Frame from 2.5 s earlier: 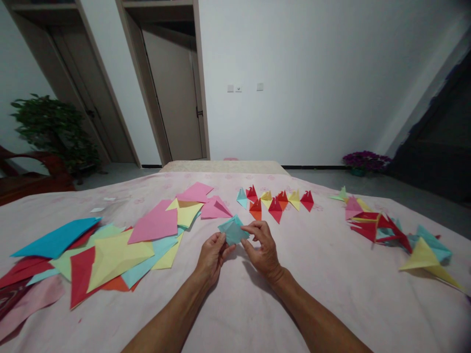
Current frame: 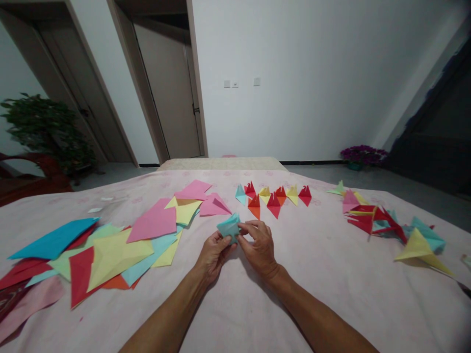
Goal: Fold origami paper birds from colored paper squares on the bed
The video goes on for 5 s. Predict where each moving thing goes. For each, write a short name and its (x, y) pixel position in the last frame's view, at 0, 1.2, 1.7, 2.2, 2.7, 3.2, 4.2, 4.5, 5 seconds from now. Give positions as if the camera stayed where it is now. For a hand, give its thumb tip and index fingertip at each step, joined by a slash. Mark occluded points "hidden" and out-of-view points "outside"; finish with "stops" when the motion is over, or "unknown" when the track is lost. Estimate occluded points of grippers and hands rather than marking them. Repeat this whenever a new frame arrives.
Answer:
left hand: (235, 237)/(232, 228) (227, 230)/(228, 227) (225, 227)/(227, 227) (225, 229)/(228, 226) (228, 231)/(230, 230) (224, 227)/(227, 228) (236, 236)/(233, 233) stops
right hand: (241, 234)/(237, 225) (239, 232)/(242, 221) (235, 237)/(238, 225) (235, 237)/(238, 221) (240, 235)/(239, 221) (238, 241)/(231, 235) (240, 232)/(239, 228) (238, 235)/(235, 234) (239, 234)/(238, 238)

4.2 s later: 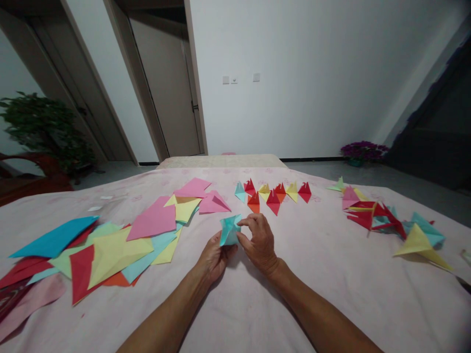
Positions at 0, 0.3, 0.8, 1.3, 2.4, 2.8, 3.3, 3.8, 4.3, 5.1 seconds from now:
light blue folded paper bird: (230, 230) (228, 230) (231, 228) (227, 228) (230, 220) (227, 223) (231, 225) (235, 229) stops
left hand: (234, 233)/(232, 230) (231, 233)/(229, 228) (232, 233)/(234, 231) (234, 234)/(231, 229) (231, 234)/(231, 228) (225, 229)/(227, 228) (227, 228)/(230, 232) stops
right hand: (239, 229)/(238, 225) (237, 232)/(234, 231) (238, 231)/(237, 235) (237, 231)/(236, 228) (236, 230)/(231, 228) (240, 229)/(240, 222) (243, 235)/(236, 224) (248, 233)/(237, 219) (249, 233)/(240, 224) (241, 232)/(241, 231)

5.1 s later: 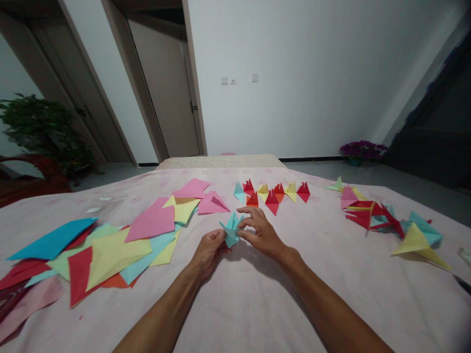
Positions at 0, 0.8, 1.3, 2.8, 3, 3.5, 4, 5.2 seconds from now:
right hand: (239, 232)/(239, 231) (237, 231)/(235, 233) (239, 229)/(237, 223) (236, 237)/(231, 237) (235, 234)/(231, 235) (236, 232)/(233, 231) (241, 236)/(235, 236) (236, 231)/(233, 225)

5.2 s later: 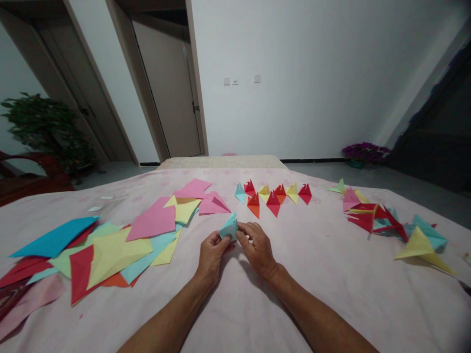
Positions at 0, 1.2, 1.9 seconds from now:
light blue folded paper bird: (230, 227) (236, 240) (234, 235)
left hand: (232, 235)/(231, 234) (239, 242)/(237, 245) (230, 236)/(223, 229)

